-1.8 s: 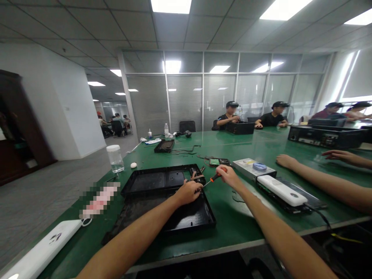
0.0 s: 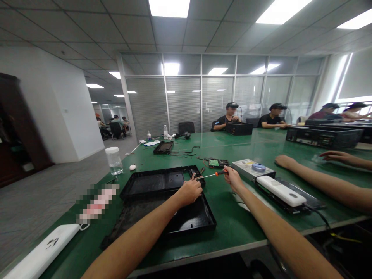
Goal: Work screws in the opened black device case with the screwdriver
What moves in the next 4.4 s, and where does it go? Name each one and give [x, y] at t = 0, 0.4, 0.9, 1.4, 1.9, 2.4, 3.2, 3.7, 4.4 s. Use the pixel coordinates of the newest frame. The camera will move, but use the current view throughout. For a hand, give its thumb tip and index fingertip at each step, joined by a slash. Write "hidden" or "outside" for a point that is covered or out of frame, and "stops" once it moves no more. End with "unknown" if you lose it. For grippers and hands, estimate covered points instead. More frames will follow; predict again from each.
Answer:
orange and black screwdriver: [216, 174] [215, 174] [215, 173] [228, 168] [224, 247] [218, 213] [212, 184] [217, 183] [224, 174]
black case half with ribbon cable: [162, 181] [162, 181] [162, 181] [162, 181] [163, 181] [163, 181] [163, 212] stops
black case half with small circuit board: [162, 216] [162, 216] [162, 216] [162, 216] [166, 223] [168, 203] [171, 180] stops
left hand: [202, 196]/[199, 193] [203, 196]/[200, 191] [206, 208]/[204, 207] [201, 196]/[197, 195] [169, 194]/[172, 189] [172, 196]/[172, 191] [180, 195]/[178, 193] [178, 191]/[183, 187] [193, 188]/[193, 186]
right hand: [225, 167]/[225, 171] [224, 167]/[224, 172] [226, 166]/[225, 170] [222, 171]/[224, 175] [230, 244]/[225, 243] [204, 191]/[199, 184] [212, 184]/[214, 187] [221, 187]/[223, 188] [223, 178]/[225, 178]

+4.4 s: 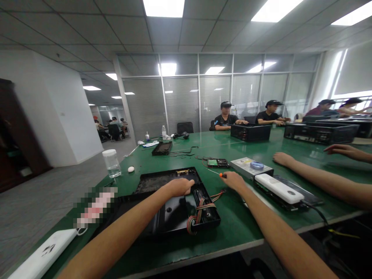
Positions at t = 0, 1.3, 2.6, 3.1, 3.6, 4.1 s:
orange and black screwdriver: [221, 174] [218, 176] [210, 180] [207, 181] [193, 182] [193, 180]
left hand: [189, 190]/[190, 188] [196, 191]/[197, 192] [195, 193]/[197, 192] stops
right hand: [220, 178]/[223, 178] [217, 179]/[219, 181] [216, 171]/[216, 175] [214, 173]/[215, 176] [188, 173]/[195, 171] [187, 172]/[194, 169]

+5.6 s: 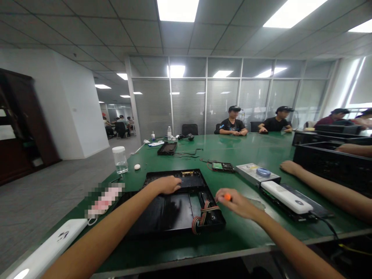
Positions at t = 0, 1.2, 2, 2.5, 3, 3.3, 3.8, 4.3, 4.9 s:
orange and black screwdriver: [227, 198] hidden [224, 178] [225, 177] [223, 179] [224, 177] [225, 176] [223, 169] [218, 186]
black case half with ribbon cable: [164, 215] [170, 176] [167, 182] stops
black case half with small circuit board: [174, 181] [168, 192] [168, 214] stops
left hand: [180, 190]/[179, 190] [177, 210]/[179, 204] [201, 207]/[200, 204] [208, 201]/[208, 201] [203, 196]/[206, 196] [204, 195]/[207, 198] [206, 198]/[206, 200] [203, 199]/[207, 196] [204, 198]/[207, 195]
right hand: [221, 199]/[219, 204] [208, 195]/[206, 193] [222, 181]/[221, 180] [223, 180]/[223, 181] [221, 181]/[222, 182] [222, 180]/[221, 180] [223, 179]/[222, 182] [233, 170]/[231, 169] [225, 175]/[225, 179]

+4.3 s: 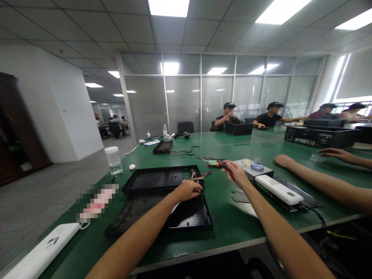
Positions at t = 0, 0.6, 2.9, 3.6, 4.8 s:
orange and black screwdriver: [217, 164] [212, 181] [220, 166] [230, 166] [216, 177]
black case half with ribbon cable: [162, 180] [162, 180] [162, 180] [162, 180] [163, 198]
black case half with small circuit board: [162, 212] [162, 212] [162, 212] [162, 212] [172, 172]
left hand: [198, 195]/[202, 192] [199, 194]/[202, 191] [199, 193]/[204, 188] [202, 197]/[204, 193] [170, 226]/[169, 222]
right hand: [227, 165]/[225, 165] [219, 171]/[219, 174] [230, 164]/[230, 170] [221, 168]/[222, 169] [214, 185]/[209, 174]

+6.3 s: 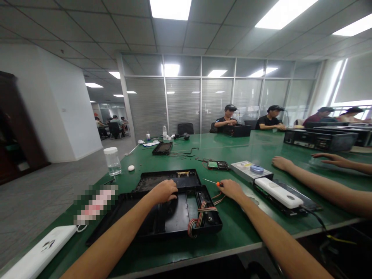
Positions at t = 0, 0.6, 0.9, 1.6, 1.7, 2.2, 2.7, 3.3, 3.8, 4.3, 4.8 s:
orange and black screwdriver: [218, 184] [207, 190] [207, 189] [212, 183] [214, 181] [215, 172] [214, 183] [203, 184] [202, 182] stops
left hand: [177, 197]/[176, 195] [173, 194]/[172, 196] [179, 189]/[180, 190] [196, 193]/[198, 194] stops
right hand: [218, 186]/[221, 188] [207, 191]/[212, 197] [207, 191]/[210, 196] [211, 184]/[214, 190] [212, 183]/[214, 188] [217, 182]/[217, 177] [223, 172]/[221, 175] [206, 180]/[207, 179] [204, 175]/[205, 174] [199, 174]/[205, 172] [204, 168]/[210, 172]

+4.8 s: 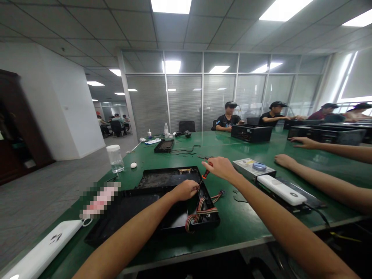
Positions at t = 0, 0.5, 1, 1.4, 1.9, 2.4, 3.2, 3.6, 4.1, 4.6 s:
orange and black screwdriver: [204, 177] [220, 162] [210, 232] [227, 246] [220, 203] [216, 179] [215, 174] [214, 175] [213, 175] [214, 169]
black case half with ribbon cable: [158, 214] [158, 214] [160, 211] [169, 218] [169, 172] [160, 181] stops
black case half with small circuit board: [170, 178] [170, 178] [171, 177] [171, 179] [164, 190] [162, 211] [159, 215] stops
left hand: [196, 192]/[198, 193] [184, 190]/[184, 191] [179, 183]/[173, 180] [176, 190]/[175, 188] [172, 204]/[171, 201] [169, 236]/[169, 235] [191, 198]/[190, 199] [196, 193]/[196, 194] [199, 194]/[201, 196] [199, 194]/[201, 196]
right hand: [205, 165]/[212, 169] [226, 164]/[224, 169] [213, 221]/[211, 216] [238, 243]/[229, 240] [203, 192]/[202, 191] [219, 180]/[214, 177] [213, 178]/[214, 181] [212, 179]/[213, 182] [212, 179]/[213, 183] [212, 175]/[213, 176]

